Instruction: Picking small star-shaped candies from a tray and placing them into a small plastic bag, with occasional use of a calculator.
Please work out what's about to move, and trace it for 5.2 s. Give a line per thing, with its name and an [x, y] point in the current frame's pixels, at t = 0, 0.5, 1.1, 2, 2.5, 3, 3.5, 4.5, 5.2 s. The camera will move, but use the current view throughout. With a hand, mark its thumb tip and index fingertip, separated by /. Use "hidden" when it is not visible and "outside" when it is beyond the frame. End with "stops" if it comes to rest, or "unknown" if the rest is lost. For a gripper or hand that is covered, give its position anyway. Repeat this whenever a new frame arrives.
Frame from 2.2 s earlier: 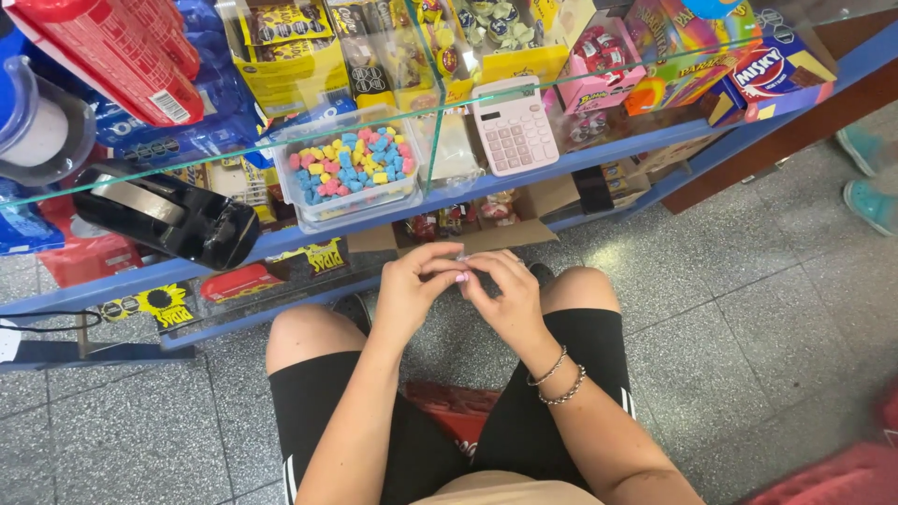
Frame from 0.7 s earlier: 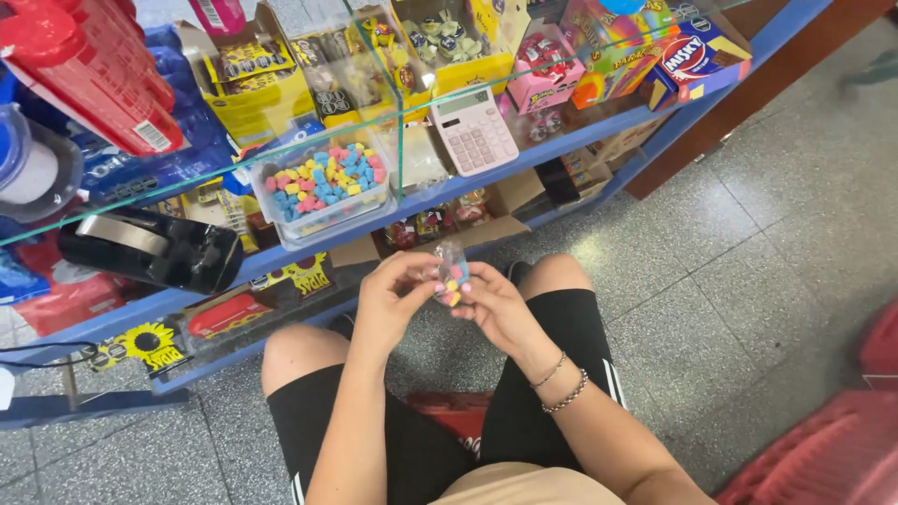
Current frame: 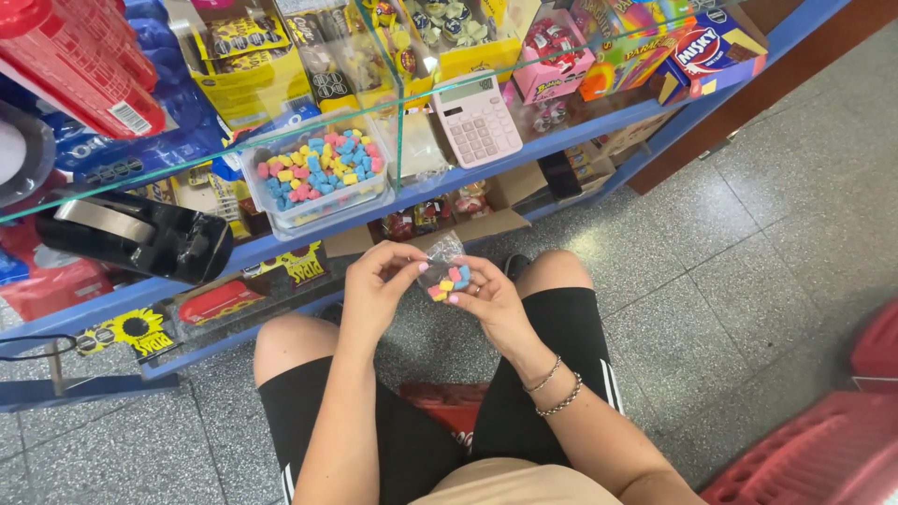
small clear plastic bag of candies: [446, 272] [446, 275] [449, 271] [455, 275] [456, 279] [398, 278] [377, 277] [333, 268] [326, 267]
left hand: [425, 265]/[425, 257] [426, 258]/[430, 255] [429, 259]/[431, 256] [430, 261]/[438, 261] [438, 272]/[440, 276] [392, 273]/[396, 269] [367, 274]/[378, 264] [319, 266]/[329, 252] [311, 264]/[317, 248]
right hand: [449, 298]/[455, 258] [445, 300]/[454, 258] [444, 302]/[460, 254] [477, 275]/[458, 257] [471, 277]/[462, 259] [352, 185]/[333, 180] [328, 161]/[327, 155] [318, 181]/[312, 184] [323, 189]/[313, 186]

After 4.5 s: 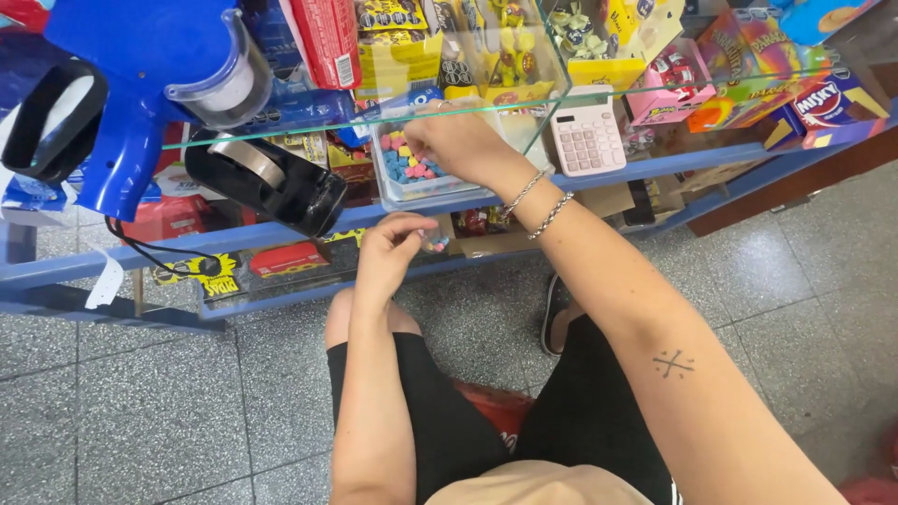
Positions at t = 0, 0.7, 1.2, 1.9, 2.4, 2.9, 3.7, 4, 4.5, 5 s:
small clear plastic bag of candies: [435, 241] [430, 239] [405, 228] [442, 241] [457, 247] [514, 256] [544, 257] [557, 261] [532, 263] [541, 263]
left hand: [422, 237]/[436, 225] [415, 233]/[426, 219] [400, 232]/[408, 211] [438, 246]/[443, 222] [452, 249]/[463, 226] [513, 271]/[516, 244] [520, 243]/[523, 245] [503, 235]/[511, 232] [533, 252]/[532, 245] [539, 265]/[534, 242]
right hand: [430, 156]/[425, 158] [432, 165]/[423, 161] [430, 150]/[426, 146] [455, 241]/[447, 236] [470, 244]/[468, 245] [524, 244]/[526, 229] [574, 257]/[563, 263] [589, 251]/[577, 259] [541, 268]/[549, 241] [554, 256]/[548, 252]

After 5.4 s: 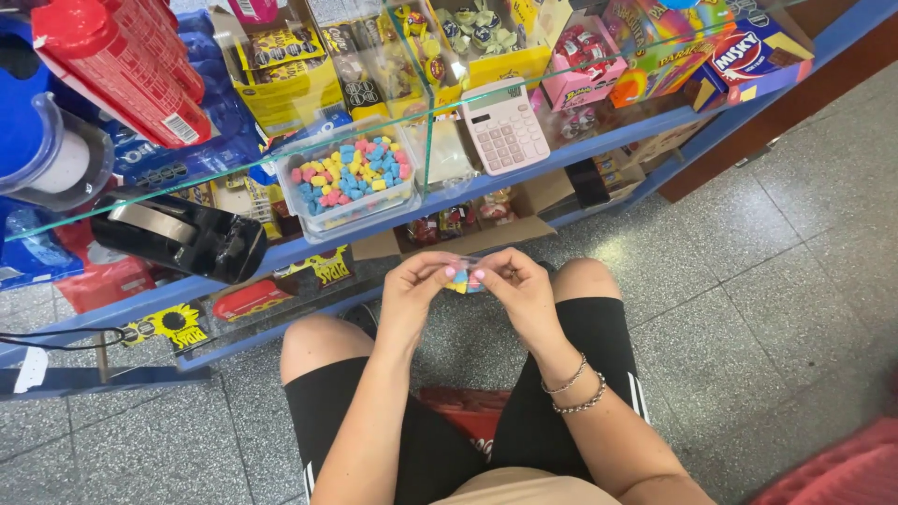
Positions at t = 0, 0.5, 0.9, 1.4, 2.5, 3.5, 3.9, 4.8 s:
small clear plastic bag of candies: [463, 276] [474, 271] [468, 276] [466, 280] [481, 278] [467, 273] [464, 273] [300, 270]
left hand: [461, 266]/[458, 253] [458, 264]/[461, 256] [450, 264]/[454, 259] [440, 258]/[448, 253] [447, 268]/[466, 257] [462, 280]/[461, 261] [460, 278]/[458, 259] [301, 279]/[296, 262]
right hand: [474, 270]/[478, 268] [494, 255]/[497, 263] [489, 264]/[485, 257] [485, 269]/[479, 264] [503, 263]/[495, 259] [633, 270]/[626, 264] [612, 272]/[612, 275] [216, 228]/[244, 223]

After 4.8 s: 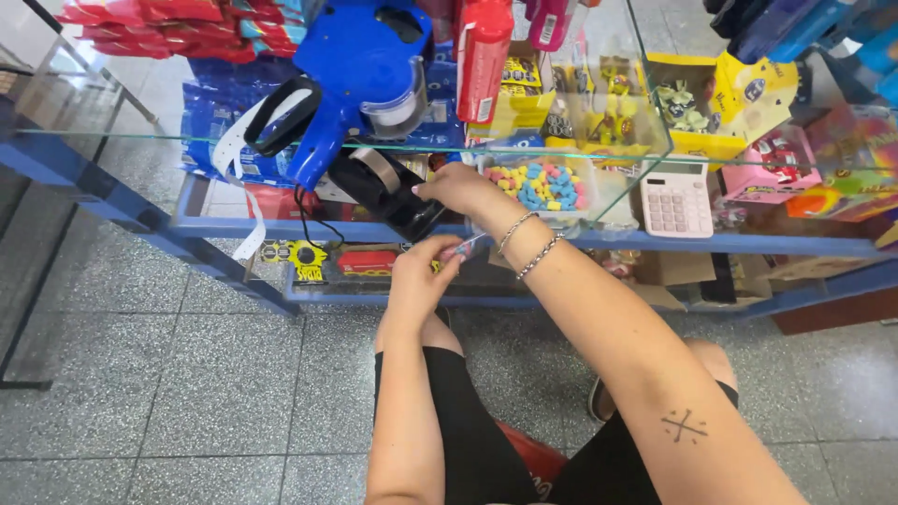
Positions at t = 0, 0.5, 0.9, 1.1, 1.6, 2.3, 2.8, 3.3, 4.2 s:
small clear plastic bag of candies: [464, 250] [456, 238] [458, 234] [454, 239] [452, 239] [523, 246] [524, 244] [525, 245] [570, 282]
left hand: [462, 257]/[464, 242] [455, 247]/[454, 231] [453, 247]/[452, 230] [451, 248]/[451, 232] [449, 248]/[449, 232] [518, 253]/[514, 230] [524, 255]/[519, 233] [530, 256]/[521, 236] [571, 296]/[571, 269]
right hand: [412, 191]/[426, 196] [415, 193]/[427, 192] [432, 207]/[439, 208] [423, 212]/[432, 212] [442, 206]/[443, 204] [531, 266]/[546, 226] [531, 258]/[546, 230] [533, 260]/[548, 232] [578, 293]/[578, 269]

